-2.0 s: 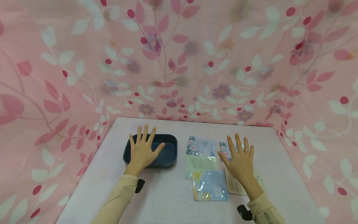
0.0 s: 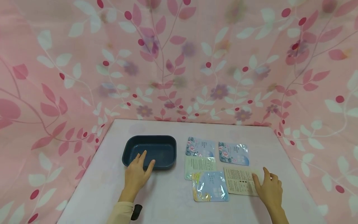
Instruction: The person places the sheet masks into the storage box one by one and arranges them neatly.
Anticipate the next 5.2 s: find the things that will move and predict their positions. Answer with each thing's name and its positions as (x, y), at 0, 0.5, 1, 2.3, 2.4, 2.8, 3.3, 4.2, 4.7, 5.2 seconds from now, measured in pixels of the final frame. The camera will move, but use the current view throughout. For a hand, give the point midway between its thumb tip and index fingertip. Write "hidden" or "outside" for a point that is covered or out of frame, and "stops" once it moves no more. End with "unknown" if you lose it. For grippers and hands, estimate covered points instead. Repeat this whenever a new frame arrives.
beige sheet mask packet: (243, 182) (243, 182) (243, 182) (243, 182) (244, 181) (244, 180) (250, 171) (230, 146) (203, 137) (180, 135)
left hand: (149, 157) (146, 169) (157, 172) (151, 171) (151, 171) (151, 171) (151, 172) stops
right hand: (260, 173) (260, 184) (261, 188) (263, 195) (264, 196) (264, 193) (267, 177) (238, 146) (211, 135) (186, 131)

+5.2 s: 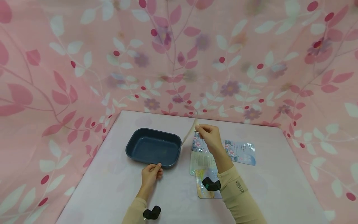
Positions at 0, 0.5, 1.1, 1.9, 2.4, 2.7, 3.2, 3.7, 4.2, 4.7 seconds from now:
beige sheet mask packet: (190, 132) (169, 134) (152, 139) (150, 142) (152, 145) (152, 146) (152, 148) stops
right hand: (195, 128) (174, 127) (154, 131) (157, 141) (161, 151) (163, 155) (164, 156) (164, 157) (164, 156) (166, 153)

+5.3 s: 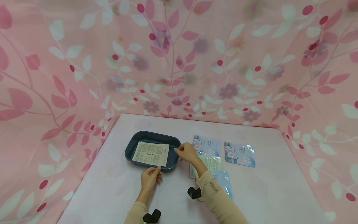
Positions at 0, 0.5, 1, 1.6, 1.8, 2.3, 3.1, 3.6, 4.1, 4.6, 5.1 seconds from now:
right hand: (174, 152) (184, 150) (196, 150) (211, 151) (216, 151) (231, 153) (245, 157) (253, 161) (257, 165) stops

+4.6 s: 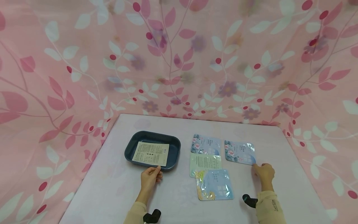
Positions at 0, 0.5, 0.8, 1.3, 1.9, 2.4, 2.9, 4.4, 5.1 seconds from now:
blue floral sheet mask packet: (240, 152) (240, 152) (240, 152) (240, 152) (240, 152) (240, 152) (240, 152) (237, 145) (237, 145)
right hand: (259, 167) (259, 166) (257, 165) (254, 165) (254, 167) (254, 167) (254, 167) (250, 147) (245, 140)

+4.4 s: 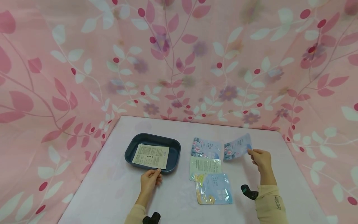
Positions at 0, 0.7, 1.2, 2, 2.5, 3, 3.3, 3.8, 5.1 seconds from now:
blue floral sheet mask packet: (237, 148) (237, 148) (234, 144) (225, 140) (215, 140) (207, 140) (200, 139) (186, 137) (162, 143)
right hand: (250, 151) (245, 144) (241, 140) (231, 135) (222, 134) (211, 133) (204, 133) (190, 134) (162, 137)

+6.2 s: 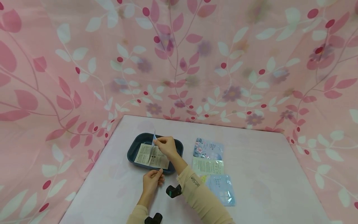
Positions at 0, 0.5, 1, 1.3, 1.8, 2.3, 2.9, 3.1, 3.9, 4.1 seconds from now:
blue floral sheet mask packet: (153, 147) (160, 146) (160, 149) (157, 151) (154, 153) stops
right hand: (153, 141) (164, 144) (168, 152) (166, 157) (164, 161) (164, 163) (168, 153) (172, 151) (195, 150) (202, 149)

